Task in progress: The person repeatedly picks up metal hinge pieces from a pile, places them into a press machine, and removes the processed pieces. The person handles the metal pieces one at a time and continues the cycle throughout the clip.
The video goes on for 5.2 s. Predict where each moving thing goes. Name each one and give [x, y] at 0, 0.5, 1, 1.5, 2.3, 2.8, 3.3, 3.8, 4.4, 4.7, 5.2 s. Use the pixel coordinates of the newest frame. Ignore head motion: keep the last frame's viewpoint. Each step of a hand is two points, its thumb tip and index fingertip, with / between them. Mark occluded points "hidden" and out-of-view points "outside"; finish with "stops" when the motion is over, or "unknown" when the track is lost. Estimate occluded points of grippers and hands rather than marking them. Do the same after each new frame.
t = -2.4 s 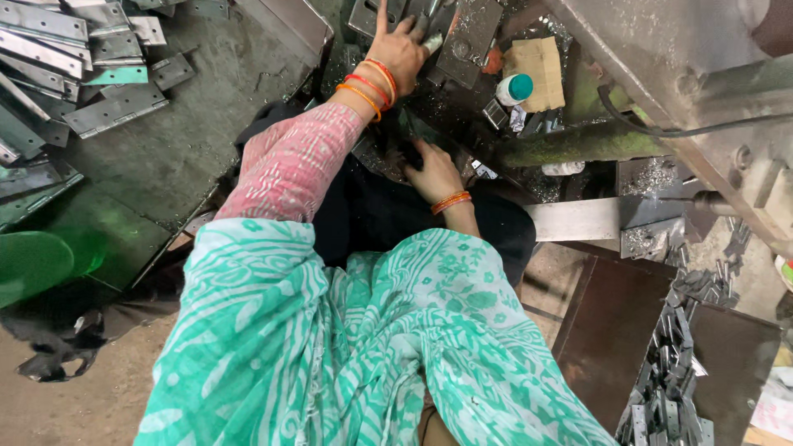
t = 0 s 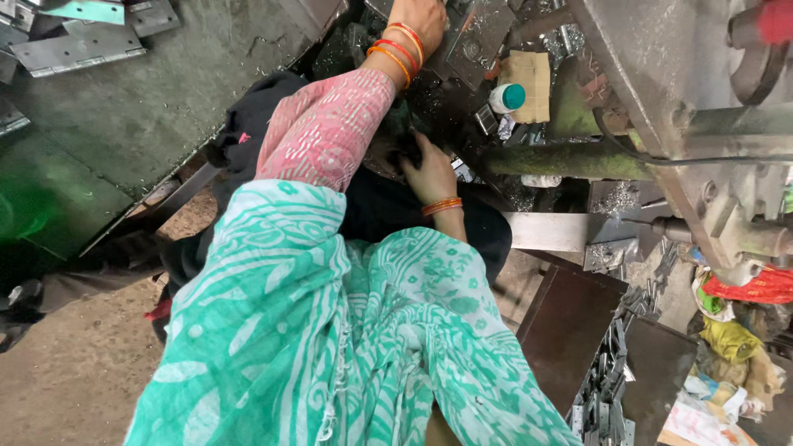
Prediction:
dark metal lever handle: [406, 141] [393, 163] [406, 134] [406, 132] [423, 158] [403, 126] [385, 141] [379, 149] [379, 158] [389, 141] [369, 151]
steel hinge with holes: hidden hidden hidden [438, 13] [448, 44] hidden hidden hidden hidden hidden hidden
right hand: [401, 159]/[414, 129] [375, 173]/[385, 146] [401, 156]/[412, 128] [400, 149]/[414, 122] [459, 87]/[473, 60] [400, 148]/[416, 115] [378, 173]/[390, 141] [367, 178]/[378, 150] [362, 176]/[375, 149] [381, 168]/[390, 142] [355, 178]/[367, 150]

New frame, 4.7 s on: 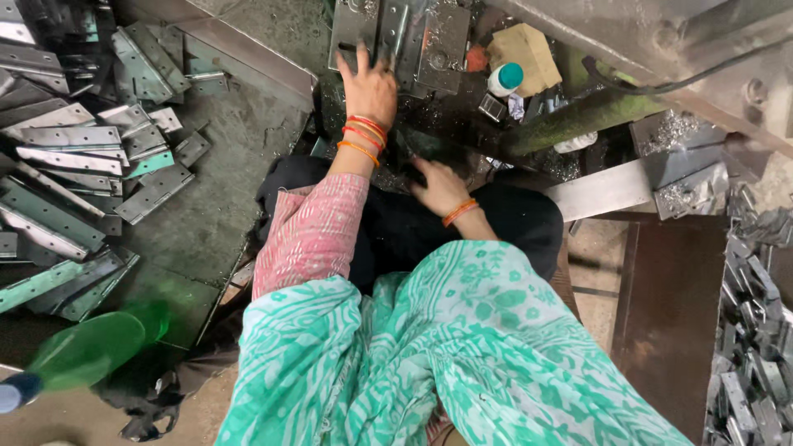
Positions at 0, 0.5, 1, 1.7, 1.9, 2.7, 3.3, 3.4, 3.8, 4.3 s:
dark metal lever handle: [410, 161] [397, 177] [398, 172] [394, 157] [396, 175] [402, 149] [404, 176] [404, 174] [410, 141] [417, 131]
left hand: [388, 81]/[385, 66] [385, 70]/[380, 42] [385, 54]/[384, 28] [383, 47]/[376, 17] [384, 45]/[379, 11] [391, 50]/[385, 39] [393, 50]/[385, 39] [392, 47]/[384, 32] [357, 40]/[349, 24] [208, 157]/[176, 142]
right hand: [412, 188]/[412, 161] [392, 205]/[394, 176] [396, 202]/[394, 176] [391, 196]/[392, 168] [388, 210]/[390, 181] [406, 188]/[407, 155] [398, 201]/[399, 173] [396, 206]/[398, 175] [413, 170]/[417, 141] [418, 151]/[419, 125]

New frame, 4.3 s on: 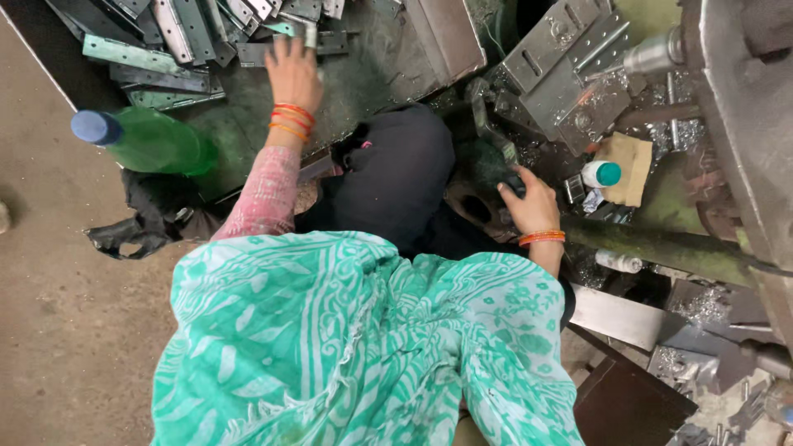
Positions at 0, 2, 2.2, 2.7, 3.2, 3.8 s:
dark metal lever handle: [509, 170] [477, 158] [478, 155] [478, 155] [492, 170] [501, 173]
right hand: [500, 186]/[514, 167] [449, 185]/[463, 169] [451, 183]/[464, 168] [450, 180]/[465, 172] [473, 191]/[488, 173] [488, 190]/[503, 172]

